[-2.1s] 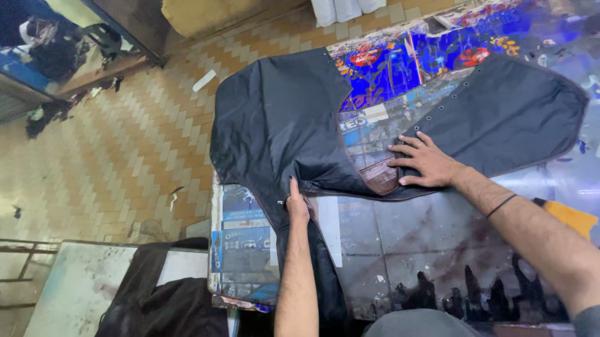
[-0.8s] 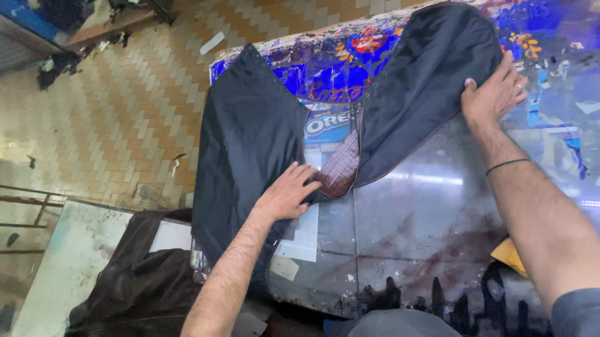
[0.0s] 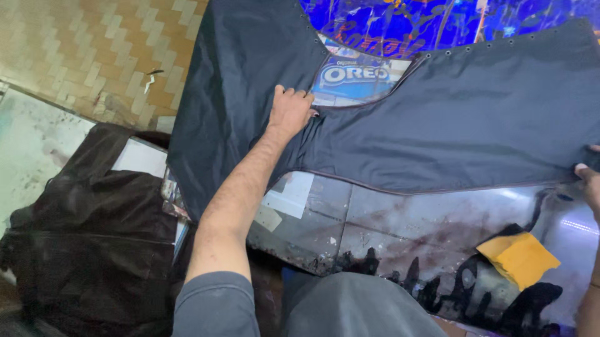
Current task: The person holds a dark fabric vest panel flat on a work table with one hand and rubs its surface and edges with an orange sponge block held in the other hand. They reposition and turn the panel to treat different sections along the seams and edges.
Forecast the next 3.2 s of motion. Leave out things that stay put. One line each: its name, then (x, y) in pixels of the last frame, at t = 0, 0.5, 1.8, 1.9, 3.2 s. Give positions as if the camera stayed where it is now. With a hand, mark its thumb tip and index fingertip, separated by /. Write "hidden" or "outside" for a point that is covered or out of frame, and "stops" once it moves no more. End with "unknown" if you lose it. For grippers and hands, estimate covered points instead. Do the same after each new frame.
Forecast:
dark vest with brown trim: (328, 140) (313, 130) stops
orange sponge block: (518, 257) (518, 257) outside outside outside
left hand: (313, 114)/(310, 100) (306, 173)/(321, 157) (286, 165)/(288, 158) stops
right hand: (563, 168)/(577, 150) (546, 268)/(566, 261) outside outside outside

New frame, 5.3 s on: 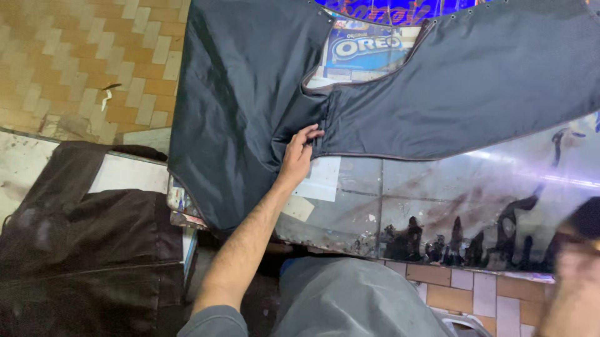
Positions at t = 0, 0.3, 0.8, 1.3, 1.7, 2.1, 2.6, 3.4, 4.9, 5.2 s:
orange sponge block: (585, 229) (428, 209) (433, 180) (418, 182) (378, 179) (400, 180) (443, 185) (462, 174) outside (577, 133)
left hand: (308, 145)/(318, 127) (341, 159)/(356, 152) (376, 155)/(405, 143) (375, 151)/(406, 145) (374, 154)/(403, 144) (375, 153)/(404, 143) (370, 148)/(400, 141) (362, 132)/(374, 118) (501, 140)/(534, 127) (512, 140)/(533, 127)
right hand: (577, 229)/(575, 208) (427, 214)/(447, 199) (426, 186)/(439, 171) (414, 185)/(430, 173) (368, 184)/(378, 168) (378, 178)/(391, 165) (425, 182)/(442, 173) (447, 177)/(463, 164) (570, 148)/(594, 129) (564, 147)/(571, 129)

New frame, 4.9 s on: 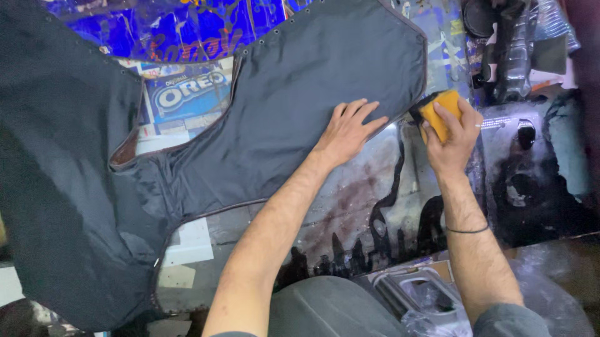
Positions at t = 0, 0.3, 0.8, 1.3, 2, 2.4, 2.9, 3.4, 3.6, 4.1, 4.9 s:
orange sponge block: (439, 112) (421, 115) (427, 116) (389, 148) (365, 165) (365, 162) (327, 191) (338, 187) (298, 209) (302, 209) (244, 237)
left hand: (362, 139)/(383, 121) (372, 135)/(385, 119) (369, 136)/(376, 125) (338, 161)/(350, 144) (331, 162)/(338, 152) (294, 183)/(305, 171) (288, 184)/(297, 172) (278, 192)/(288, 184) (251, 203)/(263, 193) (219, 223)/(222, 200) (184, 233)/(198, 209)
right hand: (421, 128)/(431, 110) (418, 129)/(414, 113) (416, 133)/(419, 117) (392, 151)/(394, 134) (366, 167)/(365, 151) (352, 177)/(352, 159) (331, 195)/(327, 179) (322, 199)/(322, 185) (302, 210)/(302, 196) (283, 211)/(290, 198) (241, 245)/(245, 229)

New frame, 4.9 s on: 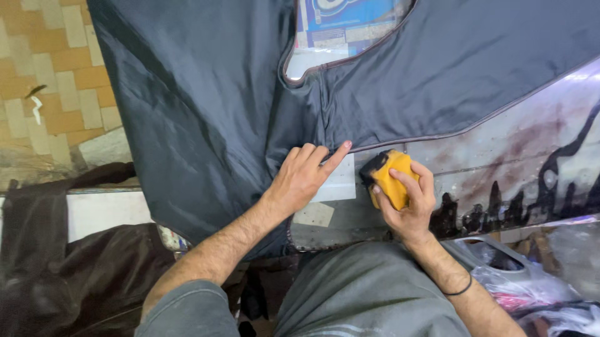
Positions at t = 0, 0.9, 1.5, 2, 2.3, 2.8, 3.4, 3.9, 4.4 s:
dark vest with brown trim: (323, 108) (319, 110) (312, 114) (310, 109) (312, 107) (307, 108) (313, 112) (324, 111) (331, 111)
orange sponge block: (390, 178) (400, 182) (399, 152) (492, 158) (464, 176) (507, 141) (475, 131) (542, 116) (533, 100)
left hand: (317, 169)/(348, 142) (318, 168)/(325, 152) (313, 159)/(318, 151) (325, 159)/(339, 139) (372, 140)/(408, 116) (384, 128)/(408, 90) (427, 123)/(430, 116) (430, 122)/(432, 113) (448, 114)/(445, 109)
right hand: (380, 186)/(399, 169) (387, 192)/(408, 176) (385, 163)/(393, 149) (463, 165)/(484, 154) (443, 179)/(467, 169) (468, 143)/(491, 132) (459, 139)/(481, 124) (508, 121)/(539, 110) (508, 109)/(532, 94)

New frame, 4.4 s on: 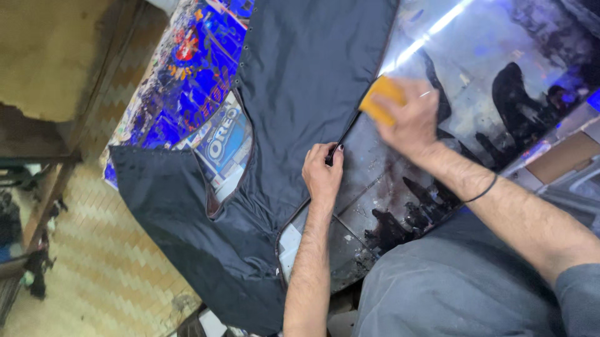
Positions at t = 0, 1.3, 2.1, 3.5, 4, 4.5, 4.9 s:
dark vest with brown trim: (258, 206) (259, 212) (260, 207) (281, 189) (265, 205) (276, 152) (255, 112)
orange sponge block: (382, 100) outside outside hidden hidden hidden (506, 164)
left hand: (338, 149)/(336, 146) (352, 123)/(348, 114) (375, 56)/(370, 52) (252, 279)/(241, 294) (202, 300)/(199, 304) (12, 122)/(5, 124) (179, 125)/(154, 119)
right hand: (374, 117)/(373, 101) (425, 33)/(426, 6) outside unknown

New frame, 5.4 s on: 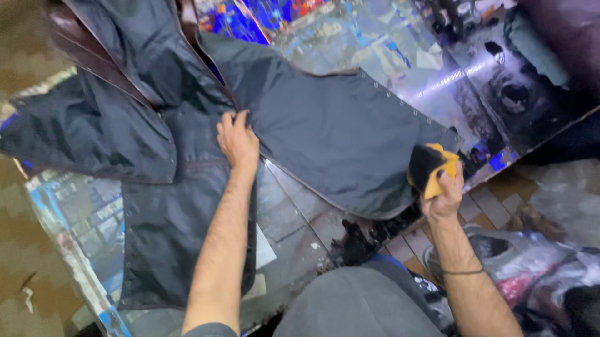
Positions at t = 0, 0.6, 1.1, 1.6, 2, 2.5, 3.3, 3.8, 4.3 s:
dark vest with brown trim: (225, 108) (226, 117) (236, 115) (248, 126) stops
orange sponge block: (434, 169) (445, 187) (455, 213) (420, 214) (425, 214) (413, 219) (438, 203) (461, 182) (455, 180)
left hand: (252, 129)/(248, 113) (251, 107)/(253, 91) (356, 191)/(369, 181) (378, 206)/(399, 178) (377, 206)/(398, 177) (376, 206)/(397, 177) (402, 203)/(419, 169) (401, 203)/(412, 166) (414, 193)/(426, 160)
right hand: (441, 176)/(442, 153) (450, 192)/(452, 174) (451, 218)/(468, 203) (407, 221)/(414, 207) (402, 220)/(412, 209) (408, 223)/(414, 209) (434, 211)/(437, 195) (448, 196)/(449, 180) (454, 193)/(450, 175)

